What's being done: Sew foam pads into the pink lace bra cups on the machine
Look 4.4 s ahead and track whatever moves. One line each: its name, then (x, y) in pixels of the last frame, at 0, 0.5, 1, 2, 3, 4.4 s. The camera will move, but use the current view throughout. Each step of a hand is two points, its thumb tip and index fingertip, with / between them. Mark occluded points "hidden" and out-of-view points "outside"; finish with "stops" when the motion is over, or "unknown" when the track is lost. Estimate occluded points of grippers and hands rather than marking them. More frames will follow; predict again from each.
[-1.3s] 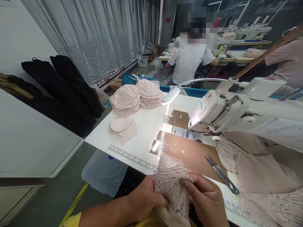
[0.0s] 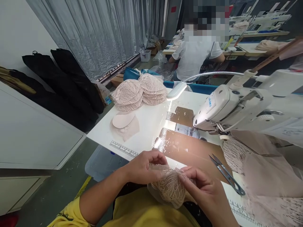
pink lace bra cup with foam pad: (168, 186) (174, 190) (184, 186) (183, 178) (185, 183) (175, 136)
left hand: (165, 175)/(167, 168) (175, 179)/(175, 179) (158, 167)/(161, 167) (160, 162)/(159, 159) (196, 169)/(185, 172) (191, 140)/(193, 142)
right hand: (179, 174)/(182, 183) (180, 174)/(179, 178) (201, 167)/(200, 177) (210, 166)/(206, 172) (194, 163)/(195, 173) (205, 151)/(189, 141)

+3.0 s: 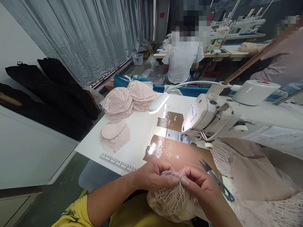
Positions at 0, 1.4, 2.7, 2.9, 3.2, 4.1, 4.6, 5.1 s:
pink lace bra cup with foam pad: (171, 198) (166, 143) (167, 134) (168, 157) (166, 162) (171, 163) (172, 164) (167, 156)
left hand: (181, 183)/(173, 185) (180, 147)/(183, 149) (169, 145)/(175, 137) (169, 158)/(178, 156) (169, 145)/(171, 142) (176, 160)/(179, 153) (180, 156)/(183, 144) (173, 150)/(181, 141)
right hand: (180, 176)/(183, 185) (194, 157)/(180, 147) (192, 153)/(181, 146) (192, 156)/(180, 150) (191, 157)/(179, 154) (196, 157)/(187, 158) (194, 155)/(184, 149) (193, 153)/(183, 148)

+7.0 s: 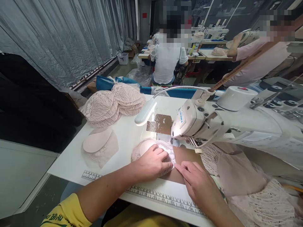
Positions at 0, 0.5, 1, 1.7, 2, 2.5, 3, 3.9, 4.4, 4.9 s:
pink lace bra cup with foam pad: (153, 155) (154, 156) (153, 152) (153, 137) (153, 133) (153, 133) (156, 159) (157, 153) (157, 148) (157, 143)
left hand: (165, 167)/(173, 164) (164, 165)/(172, 157) (162, 160)/(171, 152) (164, 150)/(172, 148) (163, 146)/(172, 144) (162, 144)/(168, 140) (167, 154)/(163, 155) (166, 153)/(172, 146) (169, 155)/(172, 149) (168, 151)/(171, 147)
right hand: (187, 173)/(174, 164) (188, 172)/(175, 166) (186, 166)/(175, 166) (182, 157)/(171, 150) (182, 154)/(171, 146) (180, 152)/(171, 146) (185, 153)/(175, 148) (182, 154)/(172, 147) stops

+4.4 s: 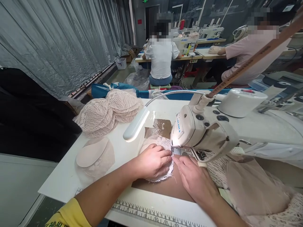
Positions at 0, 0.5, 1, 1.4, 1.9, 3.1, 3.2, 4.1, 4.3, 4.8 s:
pink lace bra cup with foam pad: (156, 158) (156, 153) (155, 149) (155, 147) (155, 147) (156, 146) stops
left hand: (169, 167)/(173, 158) (169, 161)/(172, 157) (167, 157)/(171, 152) (170, 167)/(171, 157) (169, 170)/(170, 166) (170, 164)/(172, 160) (170, 165)/(172, 160) (169, 161)/(168, 161) (169, 161)/(167, 161) (170, 164)/(170, 162)

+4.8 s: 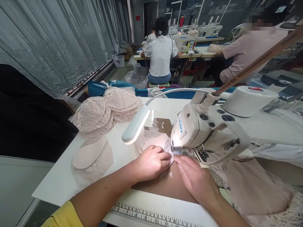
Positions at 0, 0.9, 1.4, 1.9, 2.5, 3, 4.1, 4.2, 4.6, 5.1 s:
pink lace bra cup with foam pad: (154, 144) (153, 144) (152, 143) (151, 138) (143, 132) stops
pink lace bra cup with foam pad: (92, 159) (92, 159) (92, 159) (92, 159) (92, 159) (85, 167) (162, 187) (160, 184) (162, 182) (162, 180)
left hand: (170, 165)/(171, 162) (171, 166)/(171, 162) (170, 165)/(171, 163) (166, 154)/(169, 150) (156, 145)/(158, 137) (86, 158)/(84, 158) (164, 159)/(163, 158) (161, 155)/(164, 156) (163, 151)/(166, 153) (169, 167)/(173, 156)

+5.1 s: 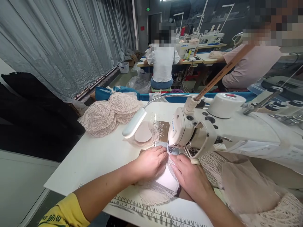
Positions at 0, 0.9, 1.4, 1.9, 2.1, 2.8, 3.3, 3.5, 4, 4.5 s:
pink lace bra cup with foam pad: (160, 177) (152, 164) stops
left hand: (166, 165)/(170, 155) (165, 166)/(168, 161) (169, 165)/(164, 163) (166, 159)/(164, 163) (165, 159)/(162, 163) (165, 159)/(164, 163) (165, 158)/(163, 163) (165, 158)/(162, 163) (164, 158)/(163, 161) (165, 162)/(172, 160)
right hand: (175, 163)/(170, 156) (180, 163)/(171, 157) (179, 161)/(173, 159) (175, 159)/(172, 159) (172, 158)/(173, 159) (176, 157)/(175, 160) (181, 155)/(181, 160) (175, 156)/(177, 159) stops

